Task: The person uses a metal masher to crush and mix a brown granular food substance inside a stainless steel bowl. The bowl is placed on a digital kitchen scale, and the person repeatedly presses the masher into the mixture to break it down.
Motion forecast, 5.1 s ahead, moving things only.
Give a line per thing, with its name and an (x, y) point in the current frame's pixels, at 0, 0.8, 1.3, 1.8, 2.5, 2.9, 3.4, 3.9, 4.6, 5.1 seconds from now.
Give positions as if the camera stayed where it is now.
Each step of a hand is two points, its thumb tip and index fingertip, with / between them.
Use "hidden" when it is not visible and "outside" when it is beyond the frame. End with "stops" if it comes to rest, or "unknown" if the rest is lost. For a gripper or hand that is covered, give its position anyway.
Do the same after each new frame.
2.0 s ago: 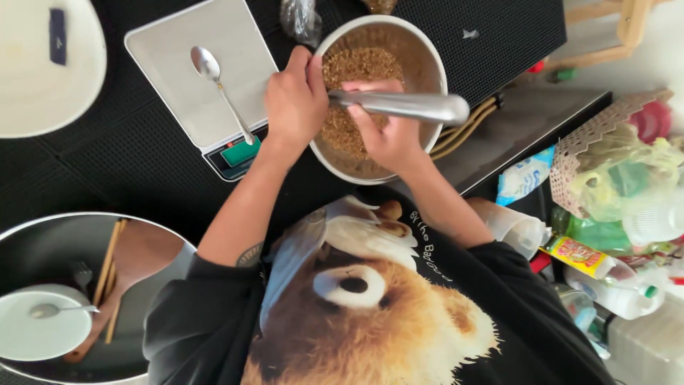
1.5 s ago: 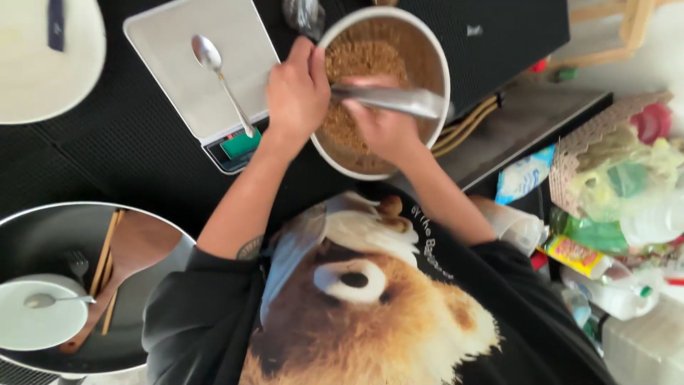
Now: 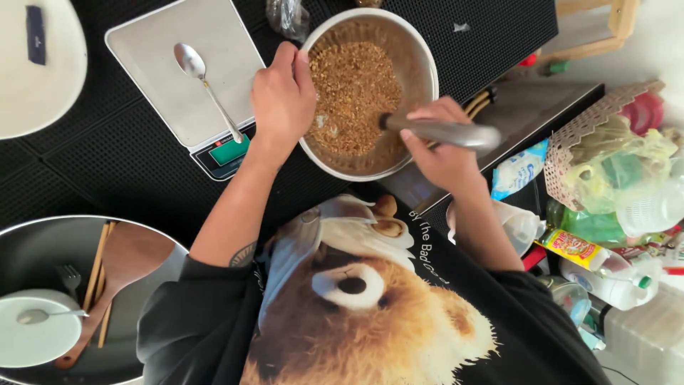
metal masher with black tip: (440, 132) (376, 144) (386, 112) (398, 142) (369, 130) (393, 146) (391, 158) (400, 159) (384, 141) (376, 127)
right hand: (410, 136)/(408, 126) (356, 147)/(357, 131) (364, 103)/(362, 101) (376, 124)/(375, 131) (336, 121)/(341, 122) (365, 134)/(368, 132) (365, 152)/(366, 151) (369, 151)/(371, 147) (351, 131)/(353, 126) (333, 118)/(336, 113)

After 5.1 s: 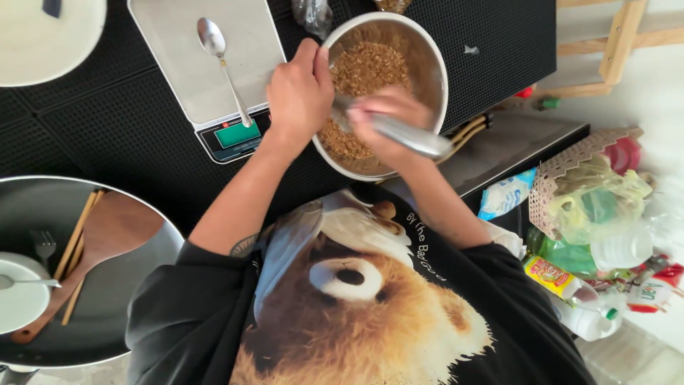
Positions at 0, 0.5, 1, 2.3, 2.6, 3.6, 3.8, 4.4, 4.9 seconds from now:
metal masher with black tip: (391, 127) (383, 119) (381, 116) (386, 150) (394, 150) (397, 143) (396, 146) (383, 112) (397, 106)
right hand: (351, 113)/(354, 108) (345, 103)/(348, 105) (342, 100)/(346, 105) (354, 137)/(359, 138) (366, 137)/(369, 135) (362, 125)/(367, 126) (356, 125)/(360, 127) (342, 95)/(344, 96) (351, 85)/(351, 90)

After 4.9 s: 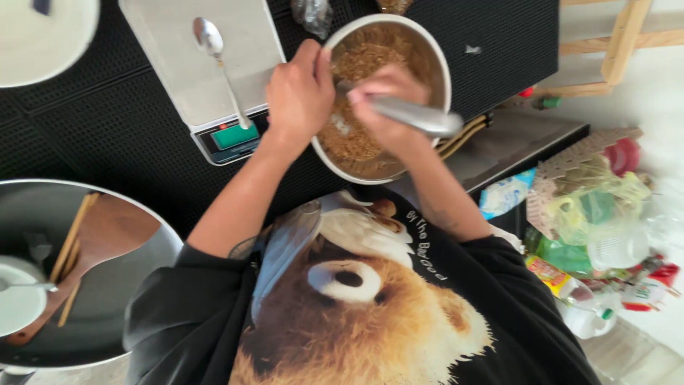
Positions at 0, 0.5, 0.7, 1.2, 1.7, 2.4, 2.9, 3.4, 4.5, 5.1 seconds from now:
metal masher with black tip: (399, 109) (404, 101) (406, 101) (414, 95) (419, 128) (411, 129) (410, 127) (421, 108) (401, 132) (429, 132)
right hand: (352, 88)/(352, 93) (356, 80)/(358, 84) (357, 82)/(358, 89) (375, 72)/(377, 77) (380, 104)/(379, 111) (372, 107)/(377, 106) (373, 111)/(375, 108) (386, 92)/(387, 92) (368, 127)/(360, 124) (414, 129)/(412, 129)

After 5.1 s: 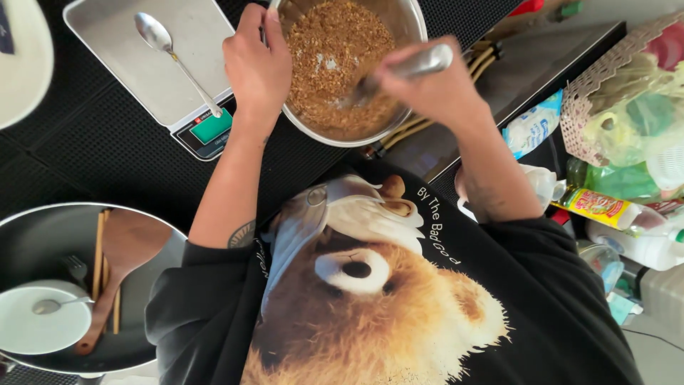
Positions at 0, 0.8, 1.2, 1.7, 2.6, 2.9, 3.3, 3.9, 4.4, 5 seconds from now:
metal masher with black tip: (398, 72) (405, 63) (436, 57) (415, 60) (398, 51) (389, 66) (386, 72) (353, 91) (345, 70) (359, 62)
right hand: (380, 73)/(378, 74) (376, 53)/(380, 50) (406, 44)/(407, 45) (381, 54)/(381, 55) (373, 36)/(379, 37) (365, 55)/(368, 56) (366, 61)/(368, 60) (330, 85)/(330, 78) (318, 66)/(320, 58) (336, 63)/(336, 49)

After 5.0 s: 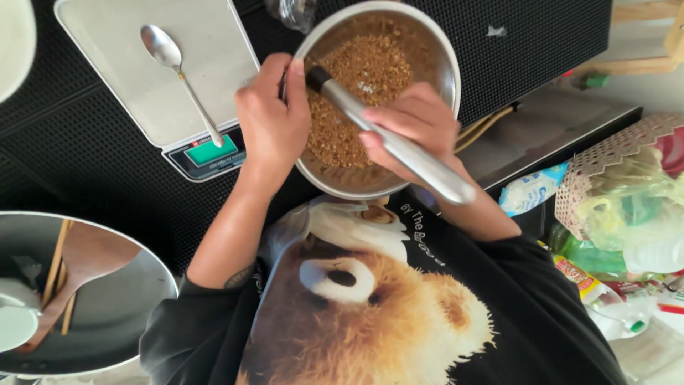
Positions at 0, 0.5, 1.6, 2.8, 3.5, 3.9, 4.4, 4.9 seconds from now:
metal masher with black tip: (389, 136) (382, 150) (386, 146) (375, 149) (394, 119) (392, 133) (383, 129) (413, 132)
right hand: (364, 129)/(368, 118) (356, 147)/(355, 128) (348, 132)/(351, 119) (345, 142)/(344, 131) (372, 110)/(368, 98) (365, 126)/(361, 108) (362, 125)/(359, 108) (377, 114)/(381, 103)

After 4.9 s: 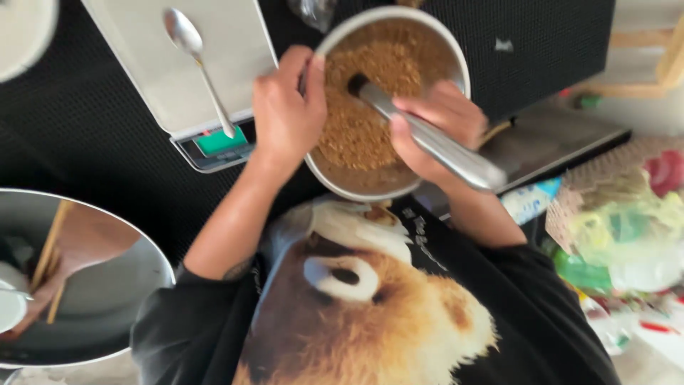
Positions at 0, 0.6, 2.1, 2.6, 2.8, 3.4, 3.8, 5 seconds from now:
metal masher with black tip: (426, 134) (389, 136) (407, 134) (405, 135) (410, 134) (380, 138) (380, 132) (399, 120)
left hand: (316, 60)/(314, 71) (316, 59)/(313, 76) (314, 62)/(312, 74) (311, 62)/(308, 80) (314, 61)/(309, 80) (314, 61)/(306, 82) (311, 57)/(307, 70) (311, 60)/(306, 75)
right hand: (393, 115)/(396, 104) (347, 119)/(353, 120) (364, 116)/(366, 115) (356, 118)/(360, 118) (364, 118)/(367, 114) (340, 128)/(350, 130) (331, 124)/(344, 127) (354, 104)/(367, 97)

